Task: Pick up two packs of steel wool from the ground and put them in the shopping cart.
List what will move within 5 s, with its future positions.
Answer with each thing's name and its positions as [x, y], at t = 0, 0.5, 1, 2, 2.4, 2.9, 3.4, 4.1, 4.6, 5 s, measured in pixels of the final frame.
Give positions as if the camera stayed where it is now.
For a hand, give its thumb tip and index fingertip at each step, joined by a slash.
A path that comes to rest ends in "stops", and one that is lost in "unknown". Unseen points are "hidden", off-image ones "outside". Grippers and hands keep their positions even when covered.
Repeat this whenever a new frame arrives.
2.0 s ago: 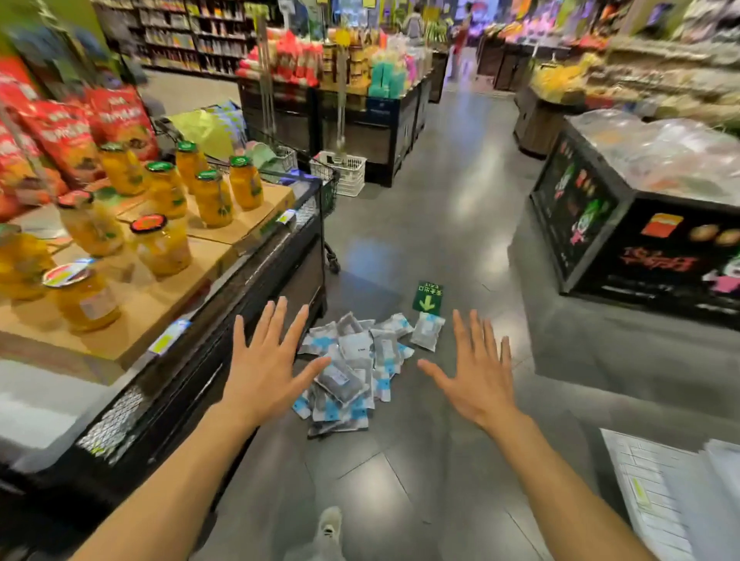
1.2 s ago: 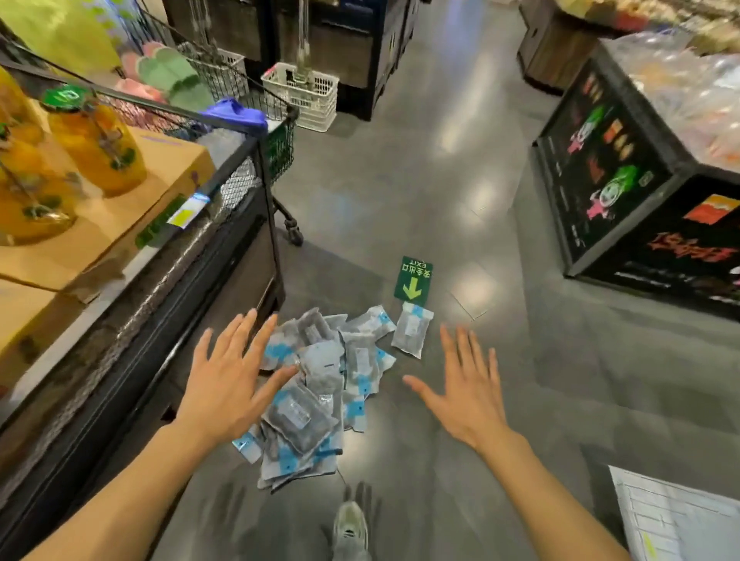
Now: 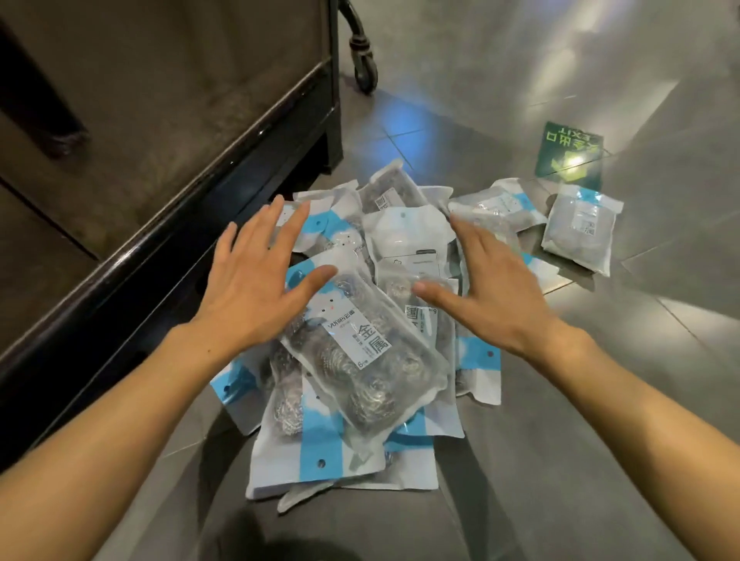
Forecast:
steel wool pack with blue stripe: [361, 347] [339, 343] [370, 296] [505, 277] [568, 180] hidden hidden hidden hidden hidden
steel wool pack with blue stripe: hidden hidden [332, 357] [384, 306] [375, 171] hidden hidden hidden hidden hidden
left hand: [331, 263]/[303, 205] [267, 289]/[232, 239] [273, 302]/[244, 275] [393, 320]/[365, 285] [379, 221]/[362, 178] unknown
right hand: [412, 282]/[452, 217] [347, 345]/[386, 316] [378, 306]/[381, 298] [503, 288]/[496, 275] [561, 211]/[551, 196] unknown

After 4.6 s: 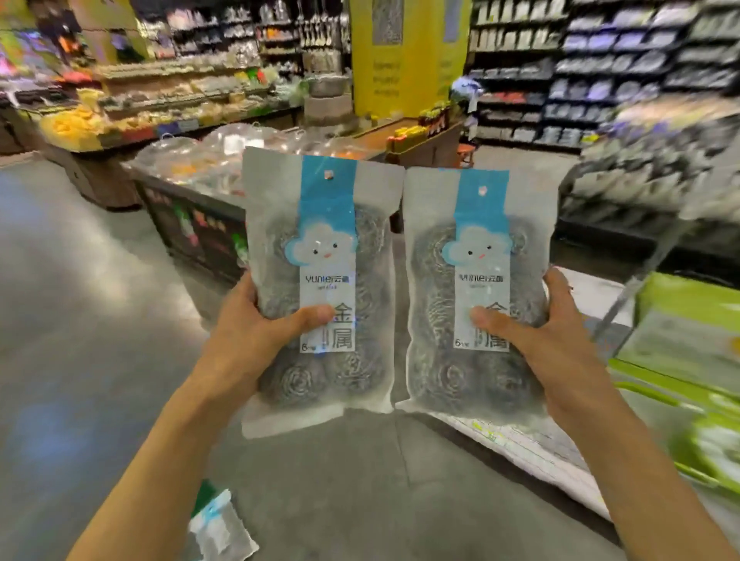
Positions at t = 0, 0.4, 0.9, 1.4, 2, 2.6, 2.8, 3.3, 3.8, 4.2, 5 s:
steel wool pack with blue stripe: [476, 295] outside hidden hidden hidden hidden hidden hidden hidden hidden hidden
steel wool pack with blue stripe: [323, 289] [649, 279] outside hidden hidden hidden hidden hidden hidden hidden hidden
left hand: [329, 318]/[307, 276] [667, 302]/[649, 260] outside unknown
right hand: [474, 319]/[505, 269] outside unknown

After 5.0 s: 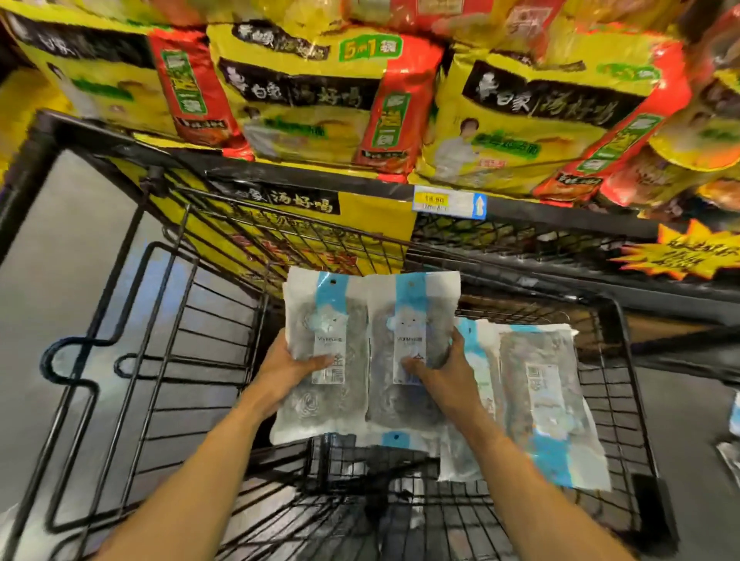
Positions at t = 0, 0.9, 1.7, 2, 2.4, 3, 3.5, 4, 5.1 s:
steel wool pack with blue stripe: [410, 352] [413, 446] hidden hidden hidden hidden hidden hidden hidden
steel wool pack with blue stripe: [325, 355] [282, 460] hidden hidden hidden hidden hidden hidden hidden
left hand: [336, 365]/[317, 330] [414, 343]/[385, 205] unknown
right hand: [406, 366]/[436, 331] [584, 387]/[636, 272] unknown

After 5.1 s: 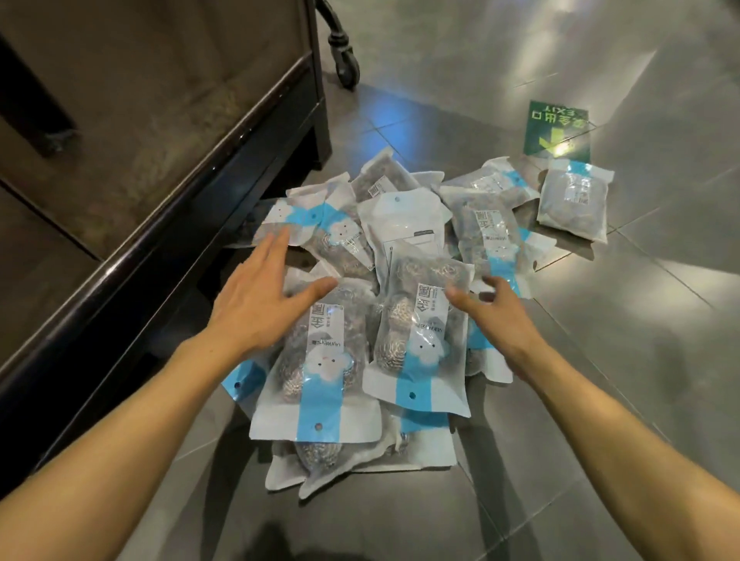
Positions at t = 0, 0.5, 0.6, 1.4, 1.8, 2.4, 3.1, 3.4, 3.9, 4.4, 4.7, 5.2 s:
steel wool pack with blue stripe: [422, 332] [412, 335] [415, 339] [494, 306] hidden hidden hidden hidden hidden hidden hidden hidden
steel wool pack with blue stripe: [321, 356] [319, 354] [320, 354] [318, 296] hidden hidden hidden hidden hidden hidden hidden hidden
left hand: [334, 278]/[284, 223] [304, 312]/[275, 312] [316, 314]/[294, 324] [346, 272]/[329, 239] unknown
right hand: [444, 289]/[477, 276] [417, 318]/[420, 318] [419, 321]/[417, 317] [498, 286]/[499, 262] unknown

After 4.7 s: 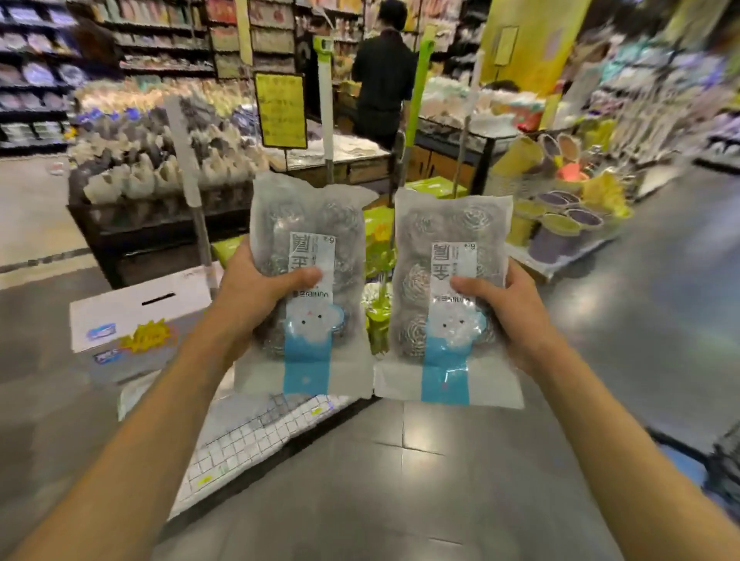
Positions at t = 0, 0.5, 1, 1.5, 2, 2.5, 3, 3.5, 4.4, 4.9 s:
steel wool pack with blue stripe: [450, 297] [615, 281] [716, 282] outside outside outside outside outside outside outside
steel wool pack with blue stripe: [309, 287] [489, 244] [594, 235] [645, 222] [725, 238] outside outside outside outside outside
left hand: [319, 279]/[292, 248] [519, 233]/[489, 209] [621, 223]/[597, 199] [665, 212]/[654, 196] outside/[739, 216] outside outside outside outside outside
right hand: [451, 287]/[459, 261] [625, 267]/[637, 253] [727, 270]/outside outside outside outside outside outside outside outside

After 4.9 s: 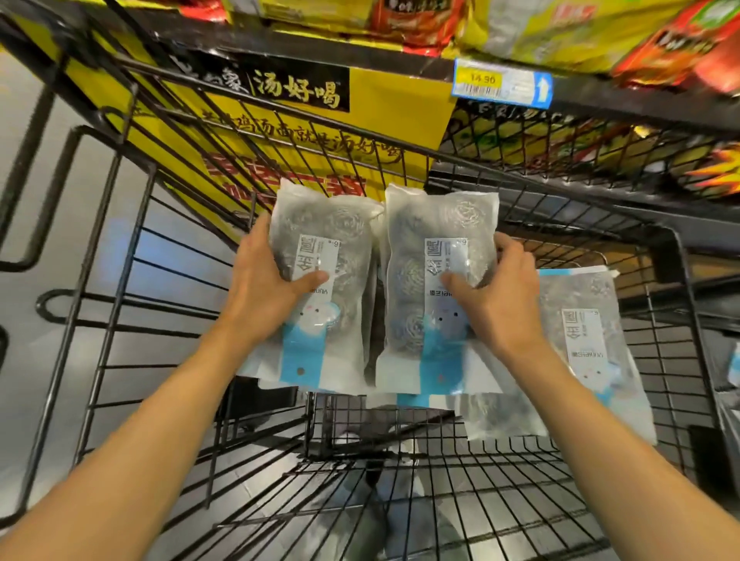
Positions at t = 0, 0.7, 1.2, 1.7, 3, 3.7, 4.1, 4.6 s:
steel wool pack with blue stripe: [441, 289] [452, 314] [452, 314] hidden hidden hidden hidden hidden
steel wool pack with blue stripe: [317, 287] [311, 320] [311, 320] hidden hidden hidden hidden hidden
left hand: [328, 272]/[292, 220] [408, 175]/outside unknown

